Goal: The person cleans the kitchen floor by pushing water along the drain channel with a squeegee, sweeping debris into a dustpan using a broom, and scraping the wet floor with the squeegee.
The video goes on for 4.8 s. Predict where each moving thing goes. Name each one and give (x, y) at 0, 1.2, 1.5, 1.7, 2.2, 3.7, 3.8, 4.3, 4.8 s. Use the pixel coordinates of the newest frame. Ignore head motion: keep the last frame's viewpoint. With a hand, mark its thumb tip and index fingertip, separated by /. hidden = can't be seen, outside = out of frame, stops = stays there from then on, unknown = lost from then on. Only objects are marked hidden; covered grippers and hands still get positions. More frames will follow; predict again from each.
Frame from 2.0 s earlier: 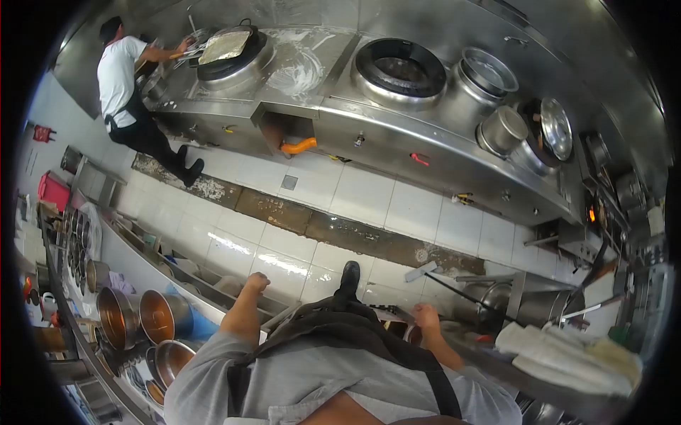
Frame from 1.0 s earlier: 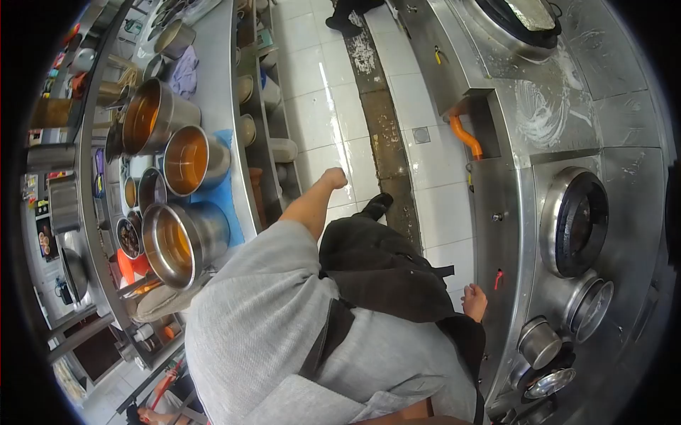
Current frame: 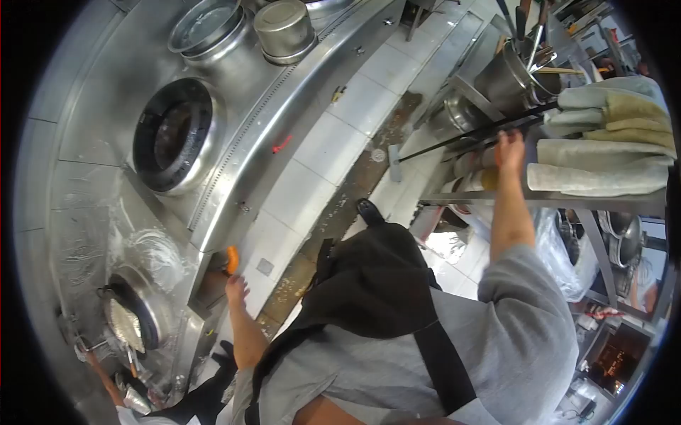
floor squeegee with long black handle: (468, 134) (388, 137) (333, 242) (290, 257) (287, 346) (295, 325) (287, 321) (294, 331) (290, 324)
left hand: (243, 275)/(241, 273) (336, 268)/(332, 269) (332, 244)/(311, 241) (303, 273)/(294, 275) (284, 362)/(289, 364) (297, 338)/(297, 339) (289, 330)/(290, 332) (291, 340)/(294, 343) (297, 338)/(296, 340)
right hand: (499, 130)/(510, 130) (373, 67)/(389, 77) (287, 300)/(292, 267) (251, 367)/(252, 344) (266, 407)/(269, 400) (240, 411)/(248, 406) (235, 419)/(242, 414) (262, 407)/(269, 403) (232, 401)/(242, 395)

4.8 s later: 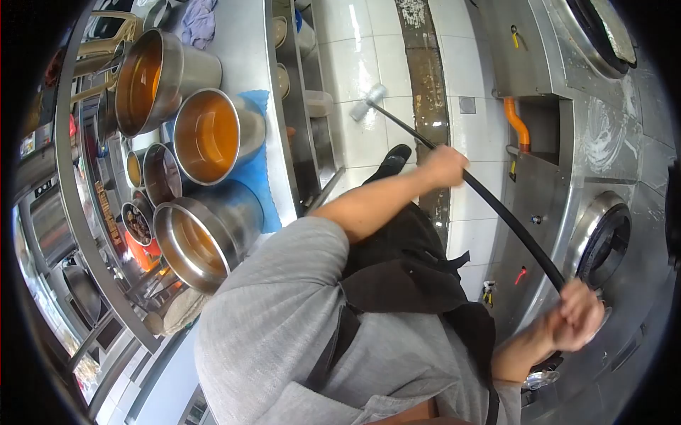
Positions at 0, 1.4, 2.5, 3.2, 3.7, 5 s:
floor squeegee with long black handle: (468, 177) (486, 233) (494, 352) (527, 209) (537, 267) (518, 304)
left hand: (457, 177)/(455, 169) (459, 202)/(465, 193) (482, 324)/(488, 318) (507, 186)/(514, 181) (515, 251)/(517, 245) (494, 278)/(500, 273)
right hand: (589, 307)/(573, 318) (533, 331)/(519, 340) (499, 403)/(491, 403) (539, 285)/(537, 284) (572, 339)/(556, 346) (524, 384)/(514, 390)

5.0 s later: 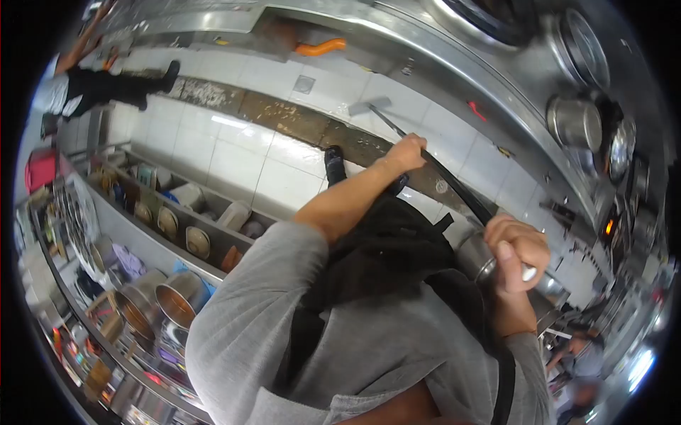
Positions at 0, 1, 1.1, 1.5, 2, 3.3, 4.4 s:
floor squeegee with long black handle: (429, 157) (513, 212) (525, 232) (544, 271) (571, 258) (561, 273) (535, 294)
left hand: (422, 158)/(423, 148) (477, 192)/(473, 186) (488, 214)/(486, 208) (511, 249)/(513, 246) (557, 258)/(559, 255) (541, 264)/(544, 266) (513, 276)/(515, 275)
right hand: (499, 241)/(511, 257) (555, 280)/(555, 289) (563, 307)/(560, 313) (568, 330)/(563, 337) (581, 265)/(579, 268) (574, 293)/(574, 293) (551, 329)/(548, 329)

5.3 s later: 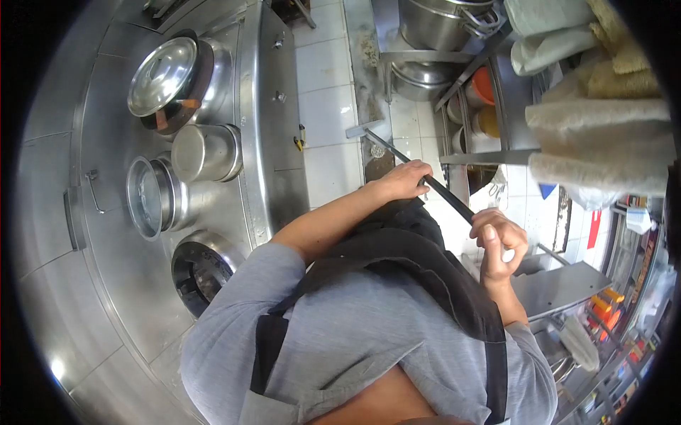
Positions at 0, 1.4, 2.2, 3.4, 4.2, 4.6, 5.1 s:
floor squeegee with long black handle: (431, 182) (469, 251) (489, 326) (485, 260) (480, 335) (507, 330) (542, 338)
left hand: (427, 185)/(428, 173) (459, 229)/(458, 226) (478, 313)/(480, 308) (468, 233)/(469, 230) (461, 312)/(463, 305) (493, 321)/(497, 315) (531, 337)/(534, 329)
right hand: (482, 223)/(483, 238) (482, 325)/(481, 331) (524, 414)/(510, 414) (531, 341)/(518, 344) (499, 416)/(489, 412) (504, 363)/(498, 368) (539, 353)/(535, 360)

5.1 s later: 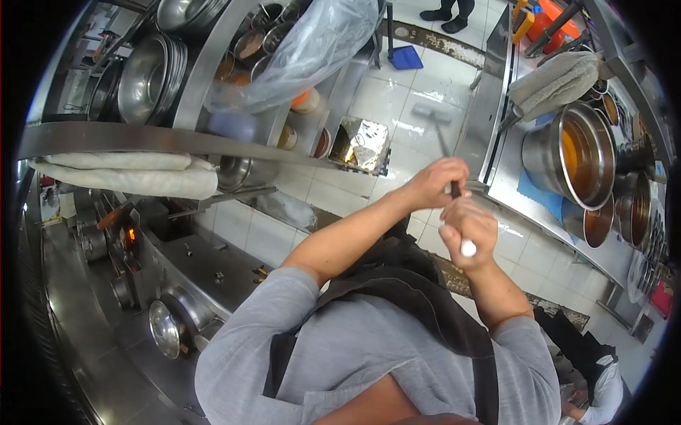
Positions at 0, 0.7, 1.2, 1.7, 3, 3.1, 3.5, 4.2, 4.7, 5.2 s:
floor squeegee with long black handle: (454, 186) (407, 134) (390, 60) (401, 62) (401, 73) (399, 68) (419, 86) (443, 135) (458, 204) (464, 297)
left hand: (466, 193)/(457, 182) (422, 140)/(414, 138) (408, 71)/(402, 68) (415, 73)/(407, 70) (417, 86)/(410, 85) (414, 81)/(409, 79) (428, 105)/(424, 98) (448, 145)/(446, 139) (442, 206)/(454, 201) (440, 280)/(446, 275)
right hand: (437, 221)/(454, 230) (392, 160)/(416, 170) (375, 74)/(387, 77) (397, 69)/(404, 76) (375, 87)/(390, 90) (373, 82)/(386, 85) (409, 100)/(421, 109) (429, 153)/(432, 162) (474, 259)/(469, 273) (492, 370)/(472, 373)

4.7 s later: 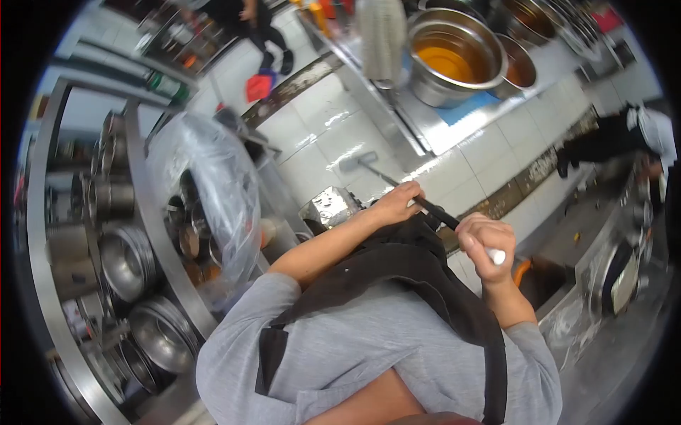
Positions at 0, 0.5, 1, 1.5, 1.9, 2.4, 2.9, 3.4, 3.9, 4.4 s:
floor squeegee with long black handle: (421, 202) (494, 243) (544, 203) (586, 219) (590, 184) (592, 132) (620, 183) (619, 239) (568, 311) (518, 371)
left hand: (417, 205)/(420, 193) (472, 245)/(472, 236) (525, 203)/(525, 195) (569, 223)/(575, 219) (573, 192)/(569, 185) (578, 138)/(579, 132) (599, 197)/(601, 193) (591, 233)/(590, 232) (552, 294)/(547, 302) (542, 237)/(540, 237)
right hand: (462, 238)/(470, 246) (557, 270)/(548, 285) (561, 232)/(561, 242) (599, 228)/(597, 237) (610, 203)/(610, 211) (608, 149)/(608, 151) (654, 203)/(650, 206) (651, 258)/(647, 259) (588, 336)/(582, 333) (505, 391)/(503, 381)

